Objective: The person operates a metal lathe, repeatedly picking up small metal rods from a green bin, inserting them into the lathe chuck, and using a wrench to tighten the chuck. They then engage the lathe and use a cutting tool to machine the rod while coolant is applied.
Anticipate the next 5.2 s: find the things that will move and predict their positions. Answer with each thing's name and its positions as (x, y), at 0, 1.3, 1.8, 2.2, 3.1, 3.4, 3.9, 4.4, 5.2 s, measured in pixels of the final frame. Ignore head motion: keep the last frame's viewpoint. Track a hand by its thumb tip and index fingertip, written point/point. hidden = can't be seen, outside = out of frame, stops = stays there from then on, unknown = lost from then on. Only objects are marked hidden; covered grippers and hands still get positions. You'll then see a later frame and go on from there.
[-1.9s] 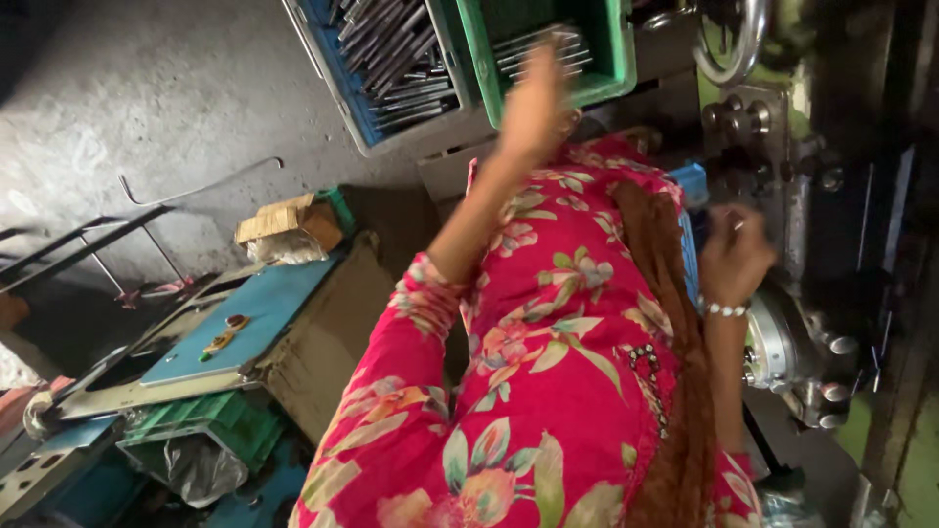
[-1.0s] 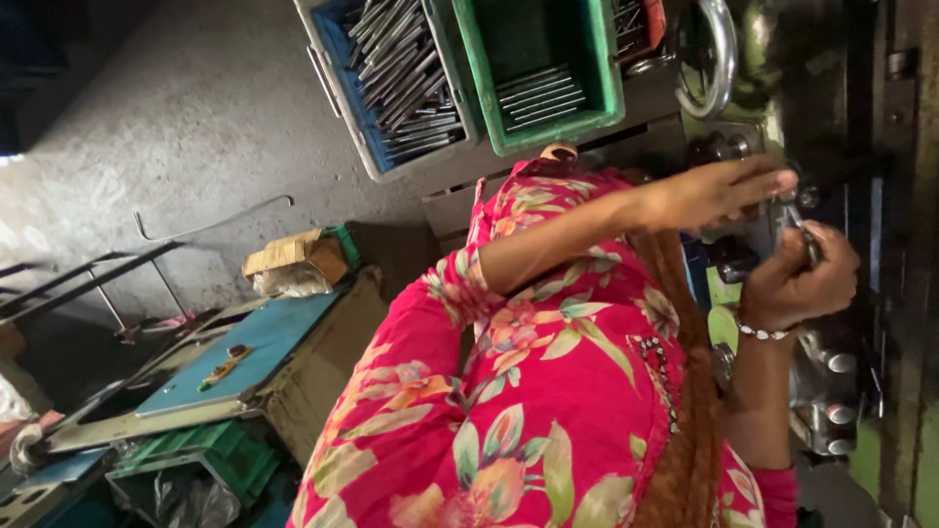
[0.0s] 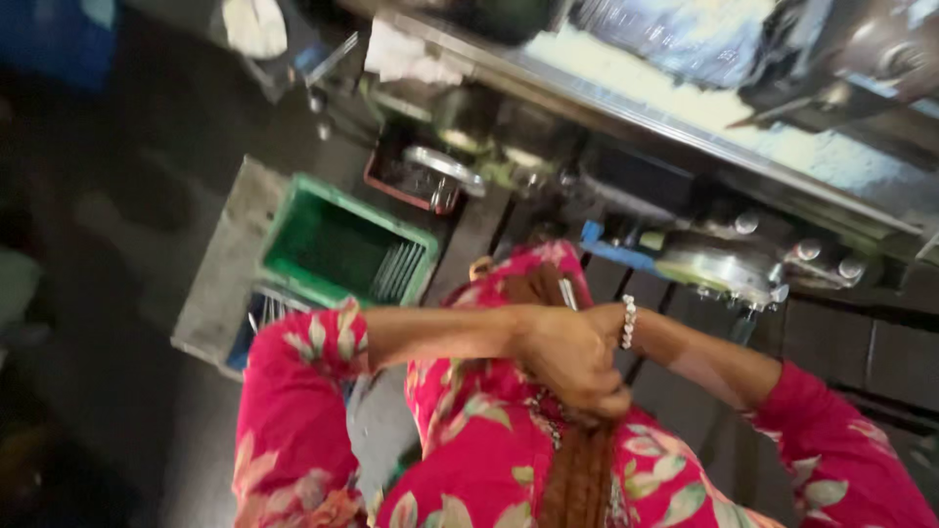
steel rod: (568, 295) hidden hidden (531, 244) (580, 147) (561, 2) outside outside outside
ring-shaped lathe dog with screw: hidden (580, 202) (587, 149) (587, 159) (658, 46) outside outside outside outside
tailstock lever with black knob: hidden hidden hidden hidden outside (841, 47) (806, 17) (800, 16) outside
left hand: (600, 419)/(602, 387) (563, 199)/(584, 198) (598, 154)/(586, 167) (616, 171)/(602, 172) (668, 68)/(632, 86) outside outside outside outside
right hand: (548, 293)/(548, 308) (620, 238)/(640, 220) (661, 193)/(662, 189) (624, 208)/(648, 192) (751, 84)/(746, 124) (871, 65)/(909, 74) (829, 72)/(852, 78) (832, 61)/(851, 66) (839, 42)/(858, 42)

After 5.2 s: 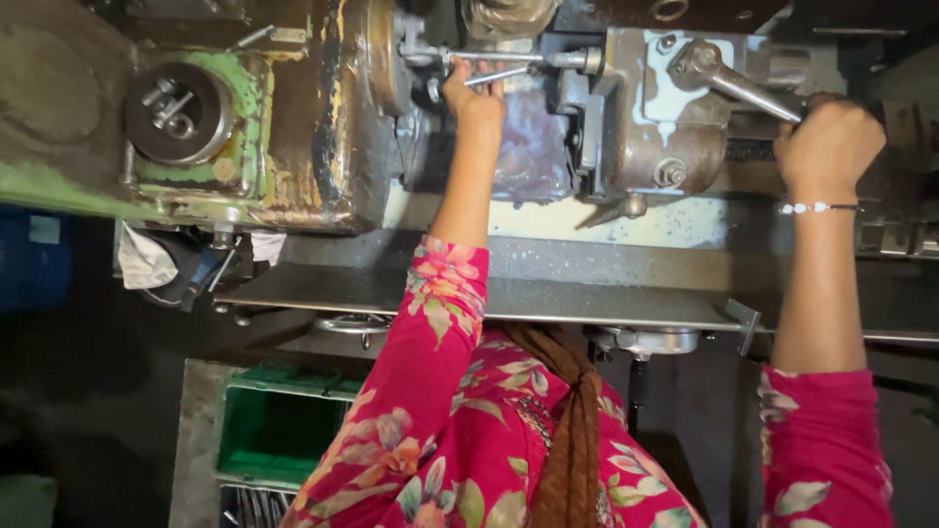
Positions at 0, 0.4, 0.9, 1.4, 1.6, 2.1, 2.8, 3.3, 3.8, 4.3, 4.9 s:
steel rod: (491, 57) (495, 71) (525, 198) stops
steel rod: (493, 76) (491, 93) (469, 165) (383, 438) (437, 447) (413, 415) (452, 386) hidden hidden hidden hidden
ring-shaped lathe dog with screw: (445, 59) (444, 69) (448, 84) stops
ring-shaped lathe dog with screw: (433, 91) (435, 106) (421, 140) (393, 413) (453, 420) (489, 423) (517, 354) (691, 394) (659, 391) (595, 389) (493, 364)
tailstock lever with black knob: (748, 91) (759, 88) (721, 276) stops
left hand: (458, 64)/(461, 63) (459, 70)/(457, 66) (442, 105)/(458, 108) (449, 346)/(425, 343) (506, 360)/(494, 359) (531, 385)/(513, 392) (517, 369)/(514, 369) (477, 362)/(471, 354) (426, 423)/(416, 419) (402, 444)/(391, 440) (527, 349)/(544, 341)
right hand: (794, 134)/(813, 130) (813, 106)/(850, 86) (803, 323)/(831, 315) (621, 325)/(617, 324) (563, 345)/(554, 353) (543, 372)/(545, 393) (576, 338)/(585, 331) (695, 387)/(704, 382) (671, 379)/(680, 376) (636, 375)/(637, 369) (550, 348)/(558, 345)

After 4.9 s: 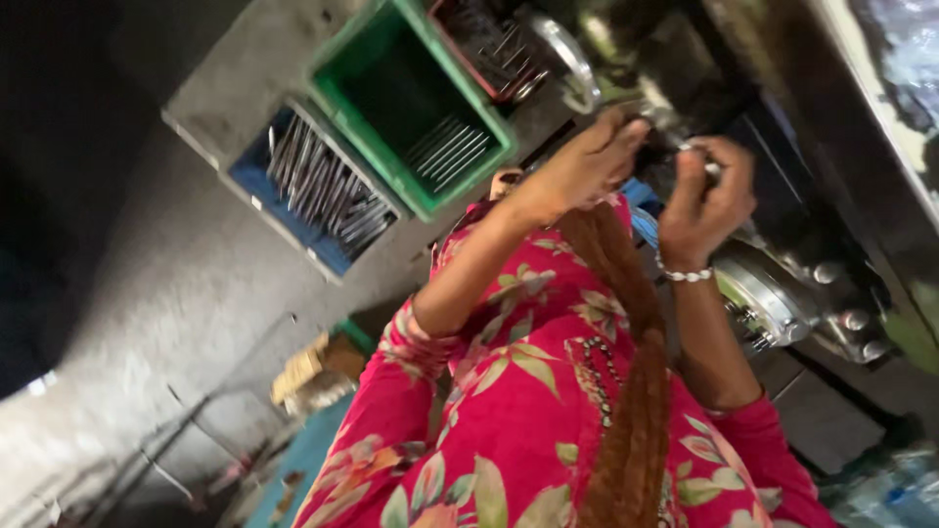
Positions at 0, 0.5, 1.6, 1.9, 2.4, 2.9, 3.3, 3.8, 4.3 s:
steel rod: hidden hidden (628, 272) (699, 194) (772, 183) (767, 162) (762, 197) (669, 152) outside
ring-shaped lathe dog with screw: (663, 129) (670, 195) (716, 185) (737, 180) (822, 169) (799, 146) (805, 175) (700, 49) outside
left hand: (642, 128)/(649, 129) (680, 222)/(684, 167) (729, 204)/(716, 190) (750, 215)/(730, 212) (824, 203)/(758, 227) (813, 171)/(752, 196) (827, 204)/(768, 226) (720, 94)/(719, 73) outside
right hand: (694, 147)/(699, 148) (716, 222)/(691, 216) (744, 247)/(776, 235) (779, 243)/(806, 243) (874, 238)/(906, 286) (865, 213)/(844, 228) (875, 259)/(843, 258) (924, 244)/(881, 253) outside

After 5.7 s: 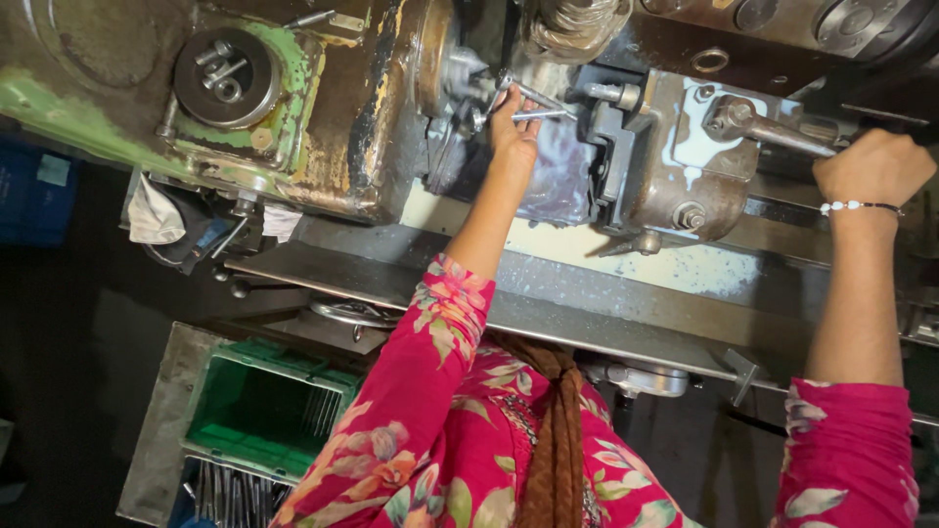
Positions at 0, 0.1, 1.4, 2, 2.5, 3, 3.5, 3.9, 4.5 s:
steel rod: (537, 114) (536, 116) (529, 89) (522, 74) (526, 112) (517, 266) (449, 417) (485, 441) (470, 416)
steel rod: (543, 100) (541, 101) (532, 82) (524, 66) (523, 90) (546, 162) hidden hidden hidden
ring-shaped lathe dog with screw: (478, 119) (477, 119) (469, 98) (464, 98) (466, 125) (499, 214) (451, 410) (489, 439) (543, 438)
ring-shaped lathe dog with screw: (505, 85) (504, 85) (492, 69) (477, 62) (477, 87) (506, 164) hidden hidden hidden
tailstock lever with black knob: (789, 138) (790, 136) (781, 136) (766, 113) (782, 124) (811, 187) hidden hidden hidden
left hand: (515, 90)/(509, 86) (514, 90)/(509, 87) (506, 70)/(502, 71) (485, 64)/(492, 68) (481, 92)/(493, 95) (521, 196)/(522, 201) (481, 382)/(479, 382) (526, 399)/(510, 419) (563, 419)/(548, 422)
right hand: (841, 162)/(864, 166) (842, 163)/(863, 166) (822, 158)/(853, 168) (810, 161)/(832, 164) (854, 163)/(895, 158) (699, 388)/(703, 376) (583, 406)/(584, 406) (552, 402)/(545, 415) (582, 427)/(585, 446)

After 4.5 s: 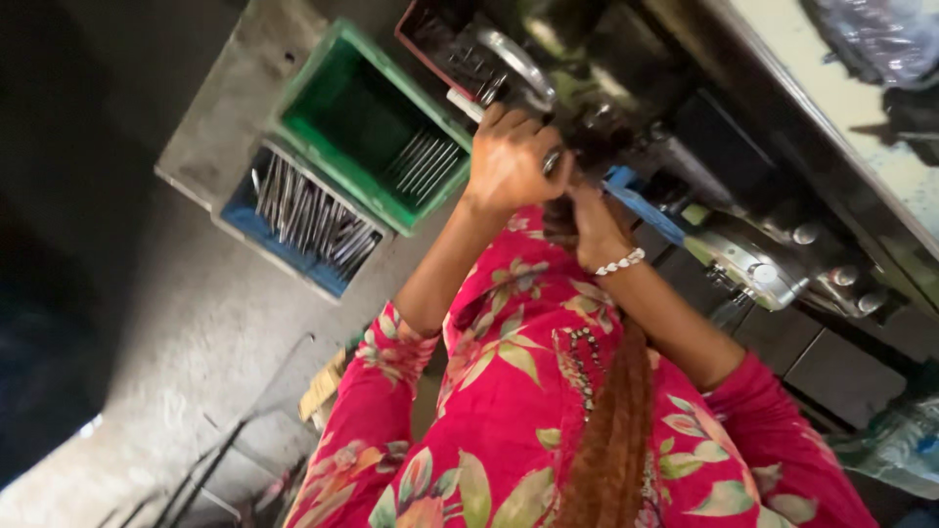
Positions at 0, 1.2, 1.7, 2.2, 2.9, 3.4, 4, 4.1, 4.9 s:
steel rod: hidden hidden hidden hidden hidden (444, 142) (501, 191) (491, 200) hidden
ring-shaped lathe dog with screw: (555, 163) (681, 206) (656, 194) (609, 176) (609, 98) (589, 182) (498, 85) (506, 109) (476, 105)
left hand: (564, 150)/(545, 149) (436, 125)/(434, 123) (328, 189)/(318, 180) (302, 174)/(296, 171) (582, 85)/(590, 76) (575, 205)/(583, 147) (506, 78)/(505, 112) (513, 114)/(512, 126) (484, 99)/(489, 103)
right hand: (562, 168)/(558, 189) (667, 204)/(671, 200) (642, 185)/(645, 183) (609, 176)/(610, 172) (618, 102)/(626, 97) (590, 176)/(589, 188) (577, 146)/(587, 144) (544, 153)/(560, 138) (525, 129)/(553, 123)

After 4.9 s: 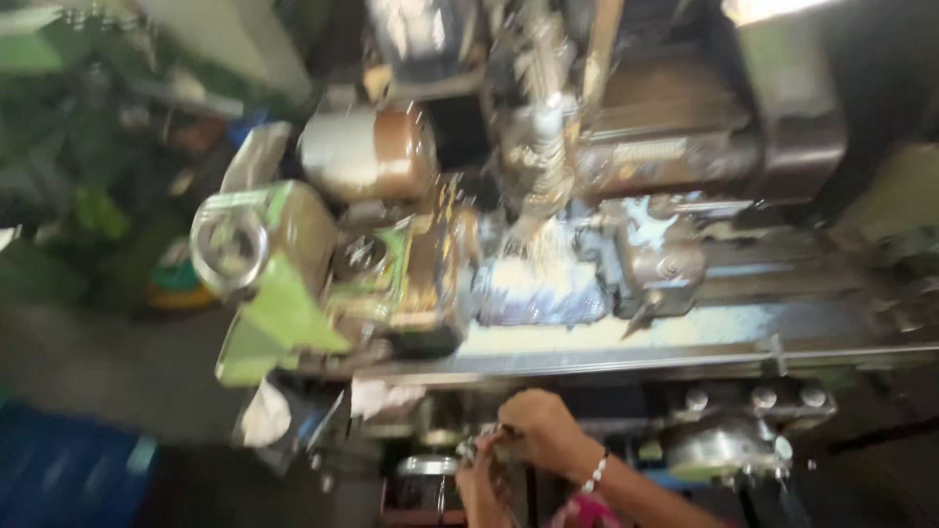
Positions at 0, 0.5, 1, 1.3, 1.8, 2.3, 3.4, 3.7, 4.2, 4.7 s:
steel rod: hidden hidden (498, 252) (498, 252) (498, 252) (503, 277) (489, 252) (487, 251) (477, 240) (474, 226)
steel rod: hidden hidden (499, 449) (483, 390) (510, 299) (499, 298) (484, 264) (481, 265) (474, 258) (469, 242)
ring-shaped lathe dog with screw: (472, 446) (482, 414) (493, 381) (459, 346) (458, 288) (457, 270) (451, 260) (448, 260) (440, 255) (433, 242)
ring-shaped lathe dog with screw: hidden hidden hidden (456, 259) (456, 259) hidden (445, 277) (441, 277) (433, 272) (429, 260)
tailstock lever with black knob: (697, 207) (697, 207) (697, 207) (697, 207) (664, 266) (666, 253) (662, 249) (658, 248) (661, 249) (648, 239)
left hand: (484, 439)/(490, 439) (479, 397)/(486, 400) (503, 378)/(498, 398) (467, 345)/(471, 350) (489, 272)/(482, 266) (475, 261)/(479, 264) (460, 260)/(455, 260) (458, 261)/(453, 262) (447, 252)/(445, 254) (438, 244)/(444, 245)
right hand: (501, 448)/(514, 435) (489, 422)/(507, 424) (520, 369)/(533, 388) (598, 335)/(596, 349) (707, 279)/(723, 267) (716, 273)/(733, 271) (707, 271)/(728, 266) (704, 271)/(726, 266) (706, 272)/(728, 264) (698, 268)/(710, 261)

